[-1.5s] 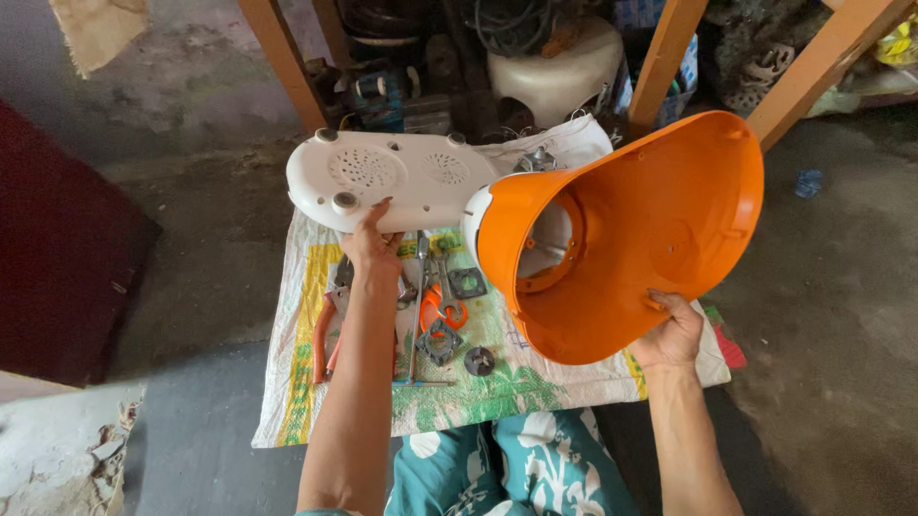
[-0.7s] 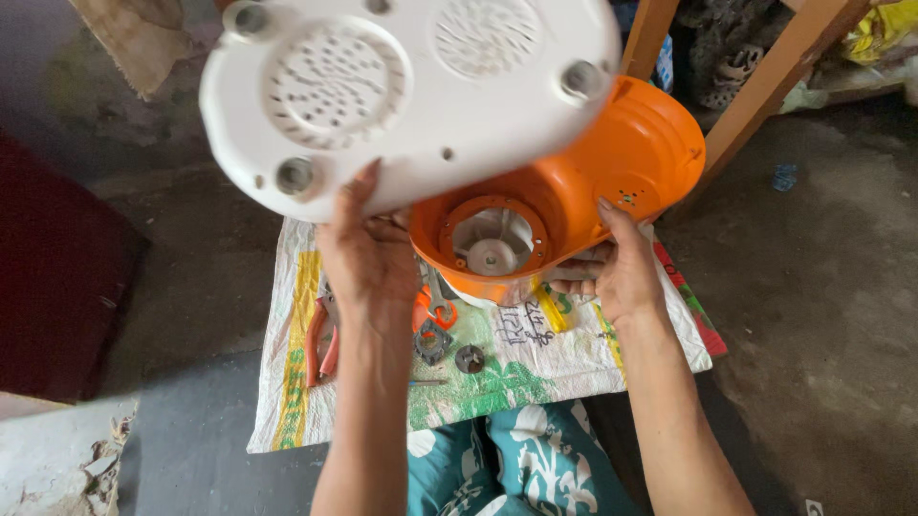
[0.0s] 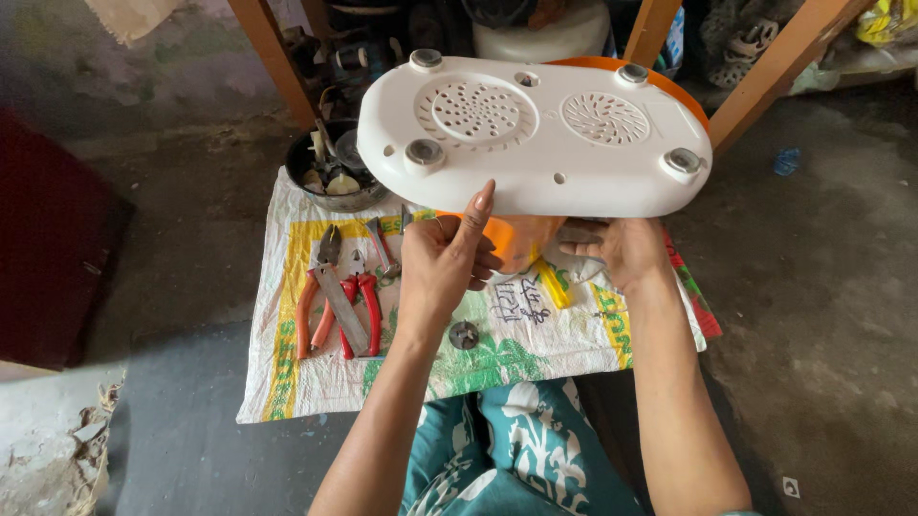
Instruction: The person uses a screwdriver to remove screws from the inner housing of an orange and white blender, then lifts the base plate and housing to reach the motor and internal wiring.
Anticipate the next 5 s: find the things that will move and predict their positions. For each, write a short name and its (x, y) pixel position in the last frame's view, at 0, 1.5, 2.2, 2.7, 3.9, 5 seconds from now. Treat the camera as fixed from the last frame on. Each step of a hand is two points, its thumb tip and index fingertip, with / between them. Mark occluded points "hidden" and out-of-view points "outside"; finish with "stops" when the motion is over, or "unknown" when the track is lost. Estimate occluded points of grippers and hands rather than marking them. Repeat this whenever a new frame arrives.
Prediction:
white vented base plate: (534, 135) (516, 197) (486, 192) (470, 141) (484, 154) (474, 135)
orange and white blender housing: (534, 222) (500, 127) (500, 127) (500, 127) (530, 334) (529, 299)
left hand: (482, 197)/(487, 239) (350, 259)/(363, 242) (356, 244)/(365, 226) (376, 199)/(368, 185) (359, 207)/(366, 190) (306, 228)/(319, 202)
right hand: (616, 182)/(576, 194) (785, 187)/(684, 154) (630, 136)/(664, 115) (659, 47)/(608, 63) (636, 221)/(730, 178) (599, 263)/(597, 224)

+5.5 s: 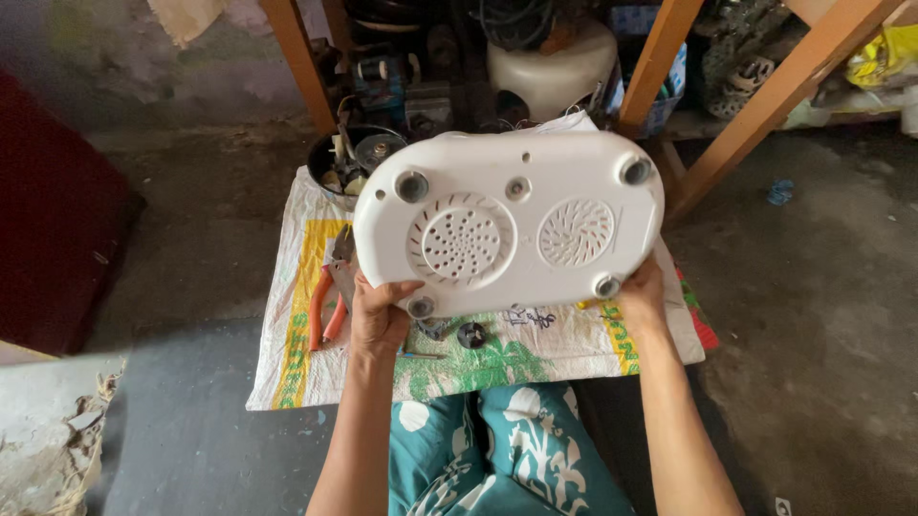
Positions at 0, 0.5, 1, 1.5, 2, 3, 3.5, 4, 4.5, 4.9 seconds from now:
white vented base plate: (509, 224) (521, 273) (513, 267) (520, 261) stops
orange and white blender housing: (544, 235) (500, 159) (496, 155) (497, 149) (501, 144) (501, 145) (502, 145) (505, 144) stops
left hand: (413, 289)/(403, 251) (441, 321)/(399, 270) (403, 272)/(359, 241) (410, 256)/(375, 230) (412, 249)/(378, 224) (412, 249)/(384, 225) (409, 249)/(382, 229) (410, 246)/(382, 224) (410, 246)/(382, 224) (436, 256)/(395, 215)
right hand: (609, 266)/(615, 249) (634, 274)/(659, 242) (625, 281)/(662, 245) (630, 273)/(664, 246) (626, 271)/(659, 244) (624, 272)/(655, 247) (625, 274)/(656, 249) (624, 272)/(655, 250) (625, 269)/(658, 245) (627, 271)/(665, 237)

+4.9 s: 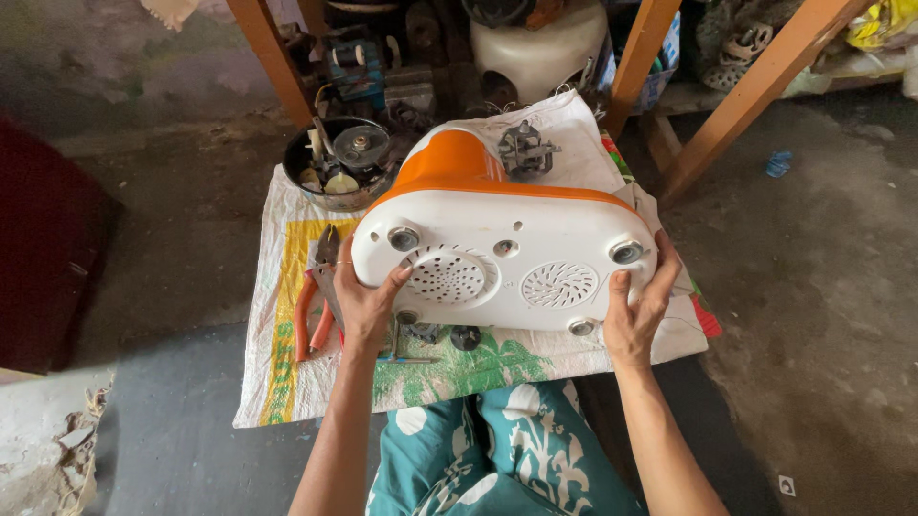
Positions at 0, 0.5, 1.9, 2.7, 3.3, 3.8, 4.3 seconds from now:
white vented base plate: (505, 261) (506, 264) (513, 259) (514, 227) (521, 221) (497, 211) (506, 222)
orange and white blender housing: (466, 165) (465, 167) (468, 170) (449, 139) (445, 144) (424, 134) (434, 150)
left hand: (414, 266)/(369, 221) (428, 271)/(376, 225) (444, 259)/(380, 215) (434, 246)/(379, 235) (457, 264)/(381, 240) (432, 252)/(358, 237) (440, 269)/(383, 252)
right hand: (621, 275)/(662, 232) (653, 264)/(632, 237) (677, 224)/(643, 222) (686, 250)/(662, 228) (672, 227)/(645, 195) (637, 207)/(602, 183) (639, 199)/(611, 179)

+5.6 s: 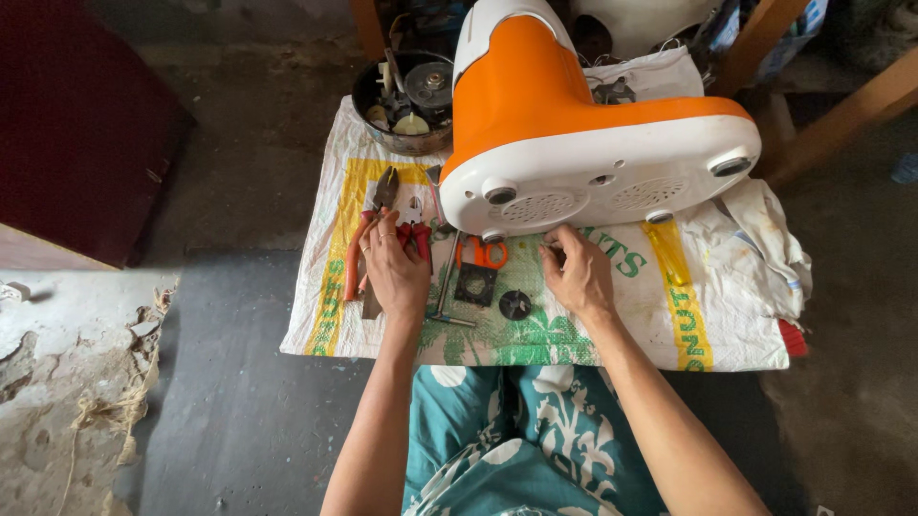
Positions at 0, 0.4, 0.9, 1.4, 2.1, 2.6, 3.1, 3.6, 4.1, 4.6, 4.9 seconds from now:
red-handled pliers: (413, 236) (416, 243) (389, 228) (375, 225) (384, 230) stops
flat grey metal blade: (372, 301) (381, 299) (397, 296) stops
left hand: (411, 236)/(392, 212) (412, 231)/(403, 193) (378, 221)/(379, 184) (420, 255)/(416, 242) (433, 228)/(428, 224) (426, 235)/(428, 233) (448, 237)/(441, 234) (552, 258)/(545, 250) (570, 282)/(562, 270) (548, 229)/(477, 161) (544, 212)/(489, 157)
right hand: (541, 247)/(546, 243) (543, 247)/(550, 242) (544, 246)/(550, 244) (542, 246)/(550, 243) (544, 246)/(550, 243) (544, 247)/(549, 244) (531, 259)/(548, 241) (559, 267)/(560, 256) (587, 274)/(588, 265) (684, 180)/(750, 147) (706, 144)/(773, 108)

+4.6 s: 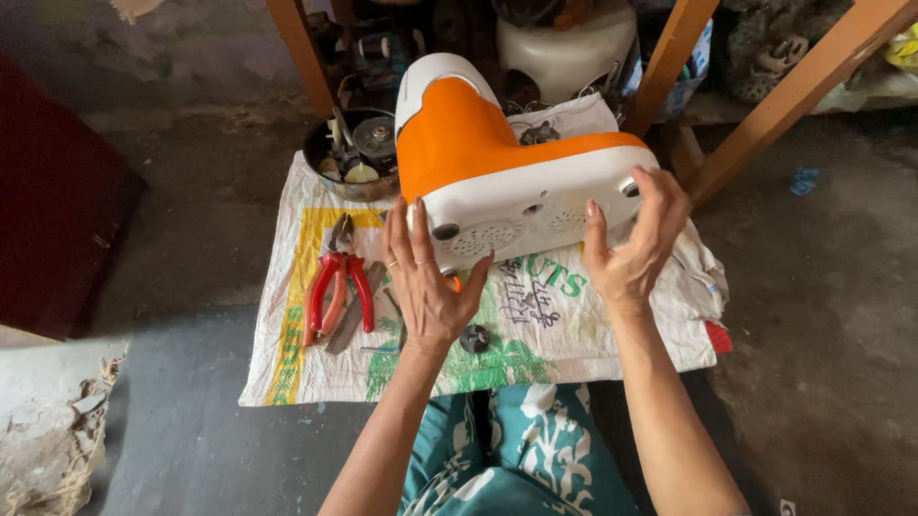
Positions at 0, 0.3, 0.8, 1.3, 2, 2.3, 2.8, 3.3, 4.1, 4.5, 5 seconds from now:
white vented base plate: (532, 206) (533, 203) (536, 208) (542, 222) (527, 263) (520, 293) (504, 306) (502, 324) stops
orange and white blender housing: (468, 132) (467, 131) (472, 133) (483, 142) (505, 160) (506, 166) (504, 160) (498, 160) (455, 117) (424, 119) (434, 126)
grey metal motor bracket: (541, 135) (541, 135) (541, 135) (541, 135) (541, 135) (541, 135) (541, 135) (541, 135) (541, 135) (529, 154) (542, 195)
left hand: (487, 258)/(414, 205) (480, 243)/(425, 201) (518, 135)/(509, 123) (517, 133)/(506, 124) (522, 189)/(512, 129) (522, 190)/(510, 130) (517, 191)/(505, 127) (490, 221)/(503, 147) (336, 167)/(332, 102) (326, 172)/(315, 110) (377, 133)/(380, 89)
right hand: (593, 206)/(638, 175) (606, 175)/(652, 143) (625, 182)/(655, 163) (628, 207)/(657, 209) (589, 278)/(613, 234) (595, 330)/(606, 307) (585, 371)/(572, 311) (628, 237)/(661, 196) (618, 160)/(618, 152) (531, 180)/(550, 123) (591, 204)/(592, 201)

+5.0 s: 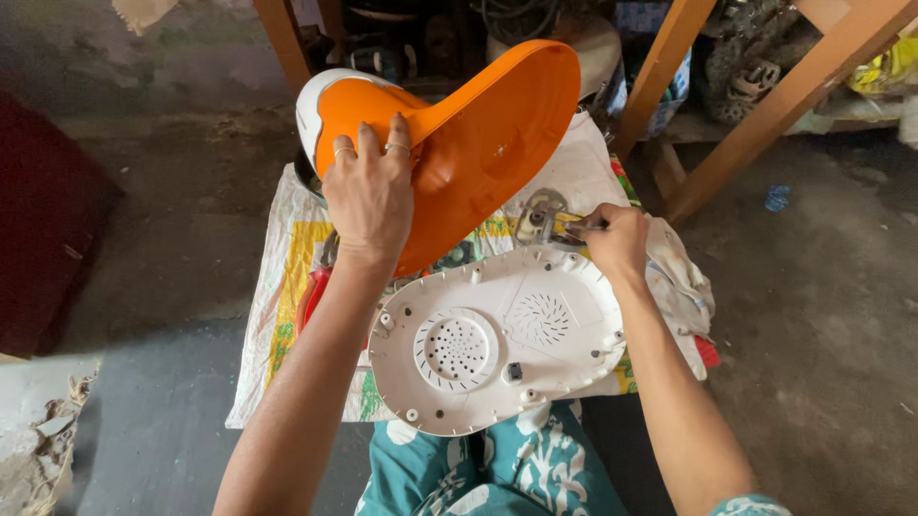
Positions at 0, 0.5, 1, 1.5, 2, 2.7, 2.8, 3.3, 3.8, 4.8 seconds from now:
orange and white blender housing: (438, 151) (529, 185) (530, 191) (537, 175) (539, 176) (559, 188) (552, 197) (557, 185) (557, 183) (554, 173)
grey metal motor bracket: (545, 221) (472, 220) (475, 218) (475, 218) (475, 218) (485, 249) (478, 244) (514, 216) (489, 202) (495, 207)
grey metal motor bracket: hidden hidden hidden hidden (672, 217) (483, 203) (478, 195) stops
left hand: (389, 158)/(394, 116) (463, 155)/(480, 128) (421, 169)/(438, 134) (400, 185)/(413, 146) (423, 153)/(437, 129) (443, 155)/(455, 142) (447, 154)/(462, 139) (443, 151)/(452, 141) (444, 151)/(449, 139) (432, 136)/(441, 122)
right hand: (589, 229)/(590, 226) (479, 250)/(473, 207) (652, 228)/(667, 214) (514, 234)/(511, 215) (663, 207)/(676, 206) (484, 276)/(497, 212) (477, 273)/(482, 223) (526, 202)/(524, 189) (515, 192)/(505, 169) (530, 246)/(539, 220)

